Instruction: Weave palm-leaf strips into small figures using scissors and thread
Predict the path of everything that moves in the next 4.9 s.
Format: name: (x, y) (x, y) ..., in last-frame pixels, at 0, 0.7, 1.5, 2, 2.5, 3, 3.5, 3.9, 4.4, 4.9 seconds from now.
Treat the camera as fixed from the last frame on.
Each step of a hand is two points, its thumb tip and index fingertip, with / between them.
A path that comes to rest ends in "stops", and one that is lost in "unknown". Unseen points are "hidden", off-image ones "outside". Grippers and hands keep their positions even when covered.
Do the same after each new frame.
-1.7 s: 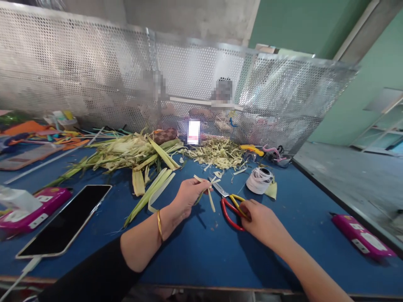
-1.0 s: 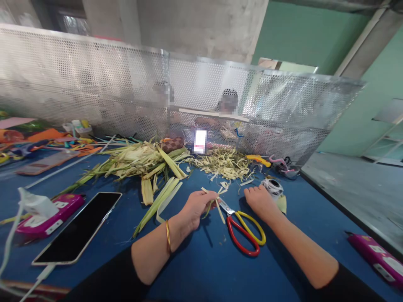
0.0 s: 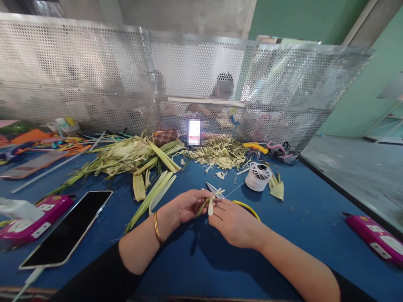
scissors with red and yellow handles: (234, 204) (234, 204) (230, 212) (266, 235) (254, 228) (256, 217) (258, 205) stops
small woven palm-leaf figure: (210, 200) (201, 187) (195, 181) (197, 183) (199, 184) (199, 187) (200, 188) (202, 188) (198, 183) (202, 190)
left hand: (215, 197)/(216, 198) (205, 185)/(204, 186) (198, 178)/(197, 179) (200, 179)/(199, 180) (204, 183)/(202, 185) (204, 184)/(202, 187) (207, 182)/(205, 189) (208, 186)/(207, 190) (201, 180)/(199, 183) (209, 189)/(205, 192)
right hand: (211, 221)/(211, 223) (243, 190)/(244, 183) (242, 216)/(240, 203) (255, 233)/(251, 224) (243, 205)/(241, 222) (254, 217)/(254, 213) (202, 194)/(198, 190) (211, 184)/(213, 191) (217, 184)/(215, 190) (215, 189)/(210, 195)

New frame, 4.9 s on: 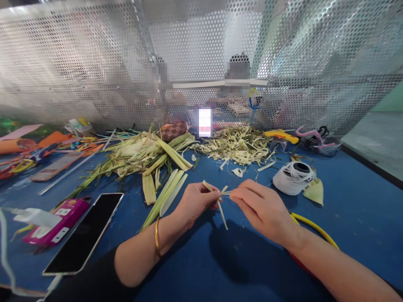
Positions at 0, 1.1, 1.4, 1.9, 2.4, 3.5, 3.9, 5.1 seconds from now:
small woven palm-leaf figure: (218, 196) (222, 197) (223, 198) (226, 196) (222, 194) (227, 198) (221, 194) (221, 195)
left hand: (226, 195)/(222, 197) (227, 195)/(224, 198) (231, 196)/(227, 199) (234, 196)/(231, 199) (227, 194)/(223, 194) (231, 198)/(229, 198) (223, 193)/(223, 194) (221, 197)/(223, 198)
right hand: (236, 198)/(229, 203) (232, 201)/(227, 206) (230, 193)/(226, 194) (233, 190)/(233, 198) (230, 192)/(232, 181) (224, 204)/(228, 205) (226, 204)/(230, 213) (227, 199)/(232, 209)

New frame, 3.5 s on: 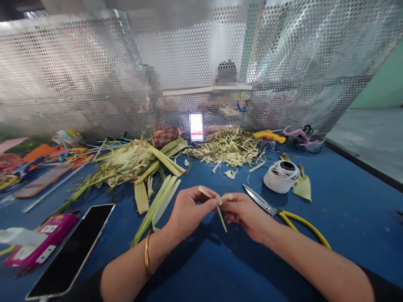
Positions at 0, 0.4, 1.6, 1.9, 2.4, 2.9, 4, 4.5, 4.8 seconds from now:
small woven palm-leaf figure: (218, 201) (212, 198) (212, 198) (226, 218) (213, 196) (212, 203) (215, 200) (222, 218) (215, 219)
left hand: (221, 201)/(219, 201) (214, 197)/(214, 197) (212, 200)/(215, 202) (226, 218)/(225, 220) (210, 196)/(214, 197) (212, 204)/(218, 208) (211, 201)/(215, 205) (217, 226)/(219, 223) (208, 215)/(217, 207)
right hand: (215, 208)/(220, 209) (218, 207)/(222, 216) (218, 202)/(223, 212) (221, 197)/(226, 204) (217, 202)/(223, 210) (220, 199)/(227, 209) (221, 200)/(223, 208) (225, 211)/(225, 217) (226, 212)/(224, 217)

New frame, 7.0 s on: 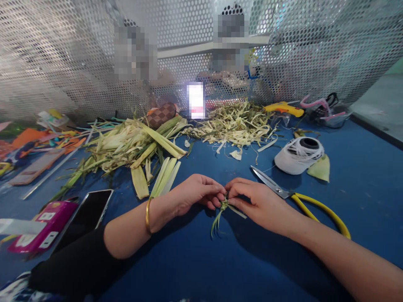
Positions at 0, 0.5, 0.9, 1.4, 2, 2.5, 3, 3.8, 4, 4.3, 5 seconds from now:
small woven palm-leaf figure: (224, 206) (224, 208) (223, 205) (223, 202) (222, 201) (222, 200) (225, 196) (226, 200) (227, 199) (225, 197) (216, 192)
left hand: (228, 190)/(226, 196) (230, 200)/(228, 201) (230, 193)/(226, 196) (229, 191)/(226, 191) (230, 196)/(226, 196) (223, 192)/(223, 193) (223, 192)/(222, 194) (225, 190)/(222, 195) (223, 188)/(221, 192) (221, 187)/(222, 191) (209, 183)/(210, 189)
right hand: (230, 199)/(231, 207) (227, 189)/(226, 194) (235, 195)/(231, 195) (232, 198)/(233, 203) (232, 190)/(222, 183) (233, 194)/(221, 188) (231, 192)/(223, 184) (232, 191)/(227, 196) (231, 188)/(232, 195) (232, 187)/(232, 194) (231, 190)/(233, 198)

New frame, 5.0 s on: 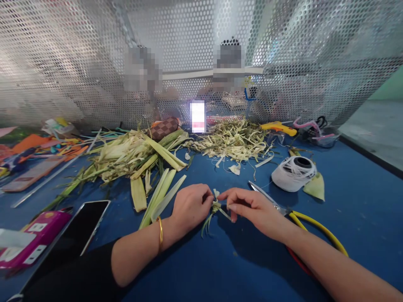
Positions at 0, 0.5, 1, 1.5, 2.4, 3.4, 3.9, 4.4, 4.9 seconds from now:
small woven palm-leaf figure: (215, 206) (219, 209) (219, 212) (217, 216) (218, 222) (220, 214) (218, 210) (220, 214) (220, 213)
left hand: (209, 197)/(210, 203) (218, 192)/(215, 196) (223, 197)/(218, 201) (222, 203)/(220, 204) (226, 209)/(223, 213) (226, 200)/(222, 204) (224, 201)/(221, 202) (227, 210)/(223, 210) (224, 208)/(222, 209)
right hand: (230, 205)/(232, 214) (228, 205)/(229, 211) (230, 207)/(228, 212) (227, 207)/(229, 213) (225, 198)/(222, 199) (225, 208)/(227, 212) (227, 208)/(229, 214) (231, 199)/(221, 187) (229, 206)/(219, 198)

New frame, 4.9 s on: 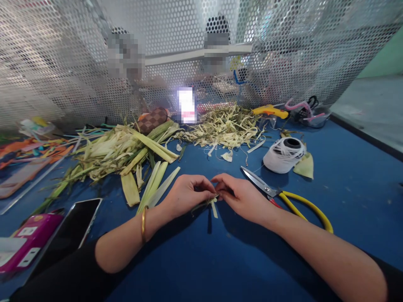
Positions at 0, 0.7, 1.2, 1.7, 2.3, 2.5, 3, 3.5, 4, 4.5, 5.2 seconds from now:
small woven palm-leaf figure: (212, 200) (212, 202) (213, 197) (213, 198) (209, 200) (209, 199) (208, 201) (207, 204) (204, 198) (205, 199) (210, 204)
left hand: (216, 195)/(214, 197) (207, 193)/(213, 194) (211, 188)/(213, 192) (214, 187)/(212, 192) (217, 188)/(212, 192) (219, 188)/(211, 191) (219, 189)/(211, 192) (221, 191)/(211, 193) (218, 187)/(209, 190) stops
right hand: (221, 193)/(211, 187) (221, 195)/(211, 189) (217, 192)/(211, 190) (219, 188)/(219, 195) (216, 193)/(213, 195) (217, 191)/(217, 197) (218, 191)/(215, 192) (219, 191)/(218, 195) (220, 188)/(218, 191) (221, 185)/(217, 189) (221, 186)/(215, 185)

